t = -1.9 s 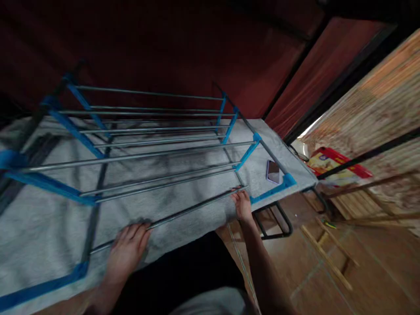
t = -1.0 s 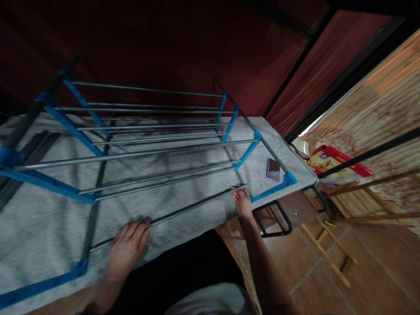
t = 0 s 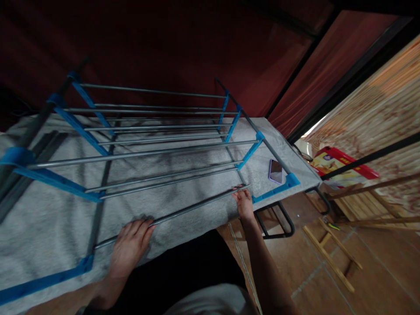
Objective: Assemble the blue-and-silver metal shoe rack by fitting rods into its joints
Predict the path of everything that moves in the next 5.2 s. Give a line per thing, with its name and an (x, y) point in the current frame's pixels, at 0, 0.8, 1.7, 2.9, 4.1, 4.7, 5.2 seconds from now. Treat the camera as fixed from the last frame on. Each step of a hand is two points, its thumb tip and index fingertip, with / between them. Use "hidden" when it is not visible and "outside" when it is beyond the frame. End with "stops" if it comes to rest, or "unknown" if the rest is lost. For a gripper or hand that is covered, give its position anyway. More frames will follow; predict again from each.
silver metal rod: (193, 207) (189, 210) (191, 207) (178, 211) (183, 209) stops
left hand: (153, 230)/(154, 224) (160, 225)/(165, 219) (164, 221)/(167, 218) (156, 214)/(158, 220) (119, 222)/(121, 228) (140, 221)/(137, 224) (153, 220)/(147, 223)
right hand: (238, 189)/(241, 189) (239, 191)/(243, 194) (236, 188)/(242, 193) (200, 207)/(202, 204) (224, 197)/(224, 196) (221, 198)/(222, 198) (217, 199)/(219, 197)

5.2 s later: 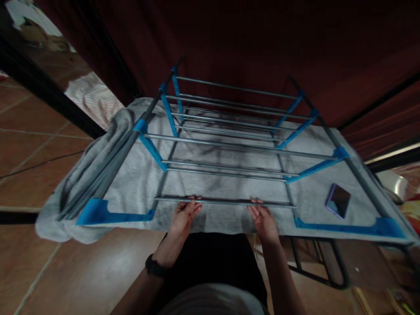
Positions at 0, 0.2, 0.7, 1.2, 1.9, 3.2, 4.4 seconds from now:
silver metal rod: (224, 202) (224, 202) (227, 201) (227, 198) (213, 193) (232, 205) (232, 203)
left hand: (198, 200)/(193, 200) (198, 200)/(193, 200) (209, 202)/(204, 202) (223, 197)/(219, 197) (252, 200)/(250, 198) (220, 206)/(223, 205) (202, 211)/(204, 202)
right hand: (258, 204)/(259, 203) (257, 204)/(258, 202) (257, 203)/(259, 201) (259, 203)/(260, 202) (263, 204)/(268, 202) (271, 207)/(270, 203) (284, 197)/(284, 198)

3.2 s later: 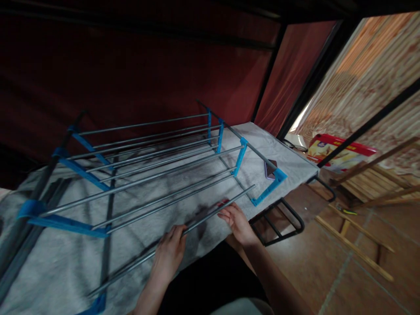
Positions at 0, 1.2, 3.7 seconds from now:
left hand: (182, 235)/(187, 232) (170, 252)/(170, 242) (124, 273)/(123, 282)
right hand: (224, 206)/(224, 203) (236, 191)/(237, 192) unknown

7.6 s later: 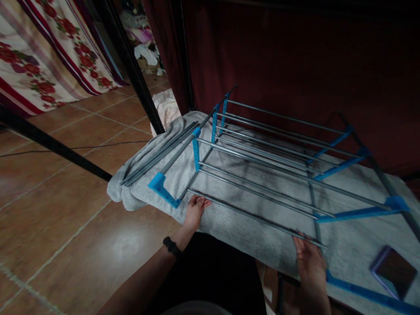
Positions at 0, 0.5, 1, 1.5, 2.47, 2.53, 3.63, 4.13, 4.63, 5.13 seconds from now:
right hand: (305, 240)/(308, 242) (304, 242)/(307, 244) (303, 243)/(307, 248) (302, 242)/(307, 247) (318, 244)/(307, 244) (316, 244)/(307, 244) (299, 242)/(307, 246) (297, 235)/(306, 243) stops

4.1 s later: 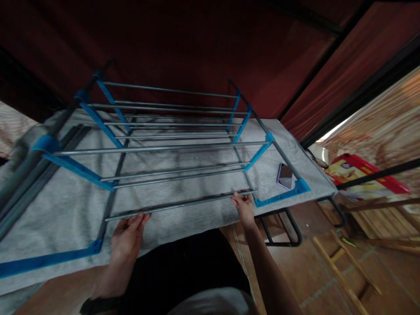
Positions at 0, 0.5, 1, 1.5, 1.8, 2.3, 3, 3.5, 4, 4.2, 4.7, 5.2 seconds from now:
left hand: (145, 212)/(134, 220) (146, 209)/(134, 220) (147, 209)/(134, 221) (147, 210)/(135, 219) (146, 210)/(135, 219) (147, 209)/(135, 219) (160, 213)/(151, 217) (169, 210)/(160, 219) (168, 211)/(163, 216) stops
right hand: (234, 193)/(242, 193) (233, 193)/(243, 194) (234, 194)/(243, 193) (234, 194)/(243, 194) (234, 194)/(243, 193) (234, 195)/(242, 195) (226, 199)/(229, 197) (226, 199)/(231, 201) unknown

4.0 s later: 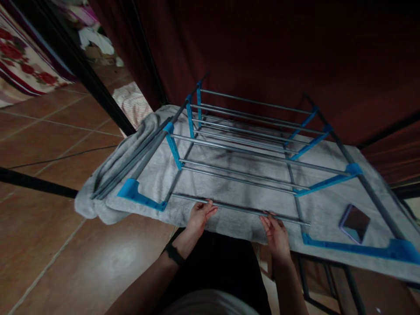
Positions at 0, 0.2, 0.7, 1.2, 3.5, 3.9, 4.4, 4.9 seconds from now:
left hand: (215, 201)/(209, 204) (215, 201)/(209, 203) (213, 200)/(207, 203) (213, 200)/(208, 202) (177, 186)/(178, 187) (179, 188)/(174, 184) (193, 189)/(189, 190) (217, 198)/(212, 198)

